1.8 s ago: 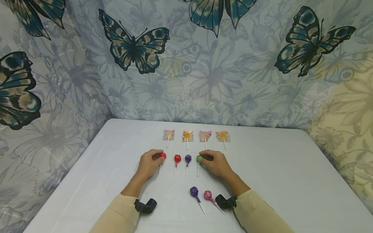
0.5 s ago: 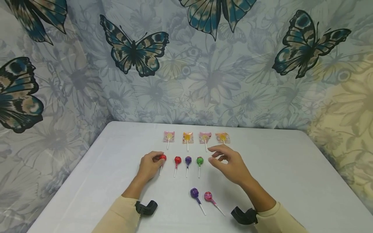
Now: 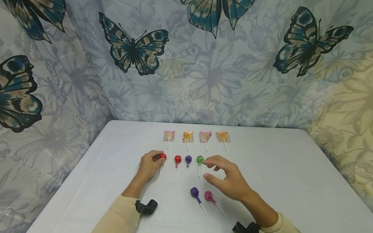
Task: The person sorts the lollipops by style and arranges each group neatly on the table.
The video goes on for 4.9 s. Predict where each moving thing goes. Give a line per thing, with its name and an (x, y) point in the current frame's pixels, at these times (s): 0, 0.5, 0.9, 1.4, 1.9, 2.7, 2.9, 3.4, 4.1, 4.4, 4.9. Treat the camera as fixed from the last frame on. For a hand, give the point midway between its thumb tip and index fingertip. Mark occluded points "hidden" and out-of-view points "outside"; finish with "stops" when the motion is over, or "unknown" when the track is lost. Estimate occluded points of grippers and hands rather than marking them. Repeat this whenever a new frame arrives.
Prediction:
purple round lollipop: (196, 195) (196, 195) (196, 195) (196, 195) (197, 197) (200, 192) (203, 188) (215, 167) (218, 154) (218, 155) (215, 158)
right hand: (208, 170) (199, 186) (197, 192) (198, 195) (199, 196) (202, 191) (206, 187) (220, 166) (224, 151) (223, 152) (220, 154)

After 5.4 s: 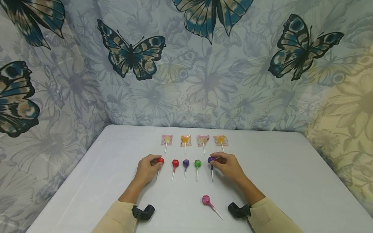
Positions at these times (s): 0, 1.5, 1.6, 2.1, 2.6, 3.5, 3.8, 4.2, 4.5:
right hand: (216, 160) (216, 163) (215, 163) (216, 161) (215, 162) (218, 164) (212, 179) (209, 190) (206, 197)

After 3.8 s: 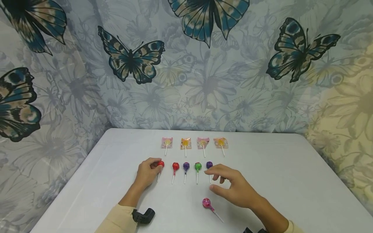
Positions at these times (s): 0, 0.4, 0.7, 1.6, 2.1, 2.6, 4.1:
pink round lollipop: (209, 206) (209, 206) (209, 206) (208, 205) (206, 200) (213, 185) (224, 164)
right hand: (212, 181) (208, 192) (206, 199) (208, 205) (208, 198) (216, 184) (228, 160)

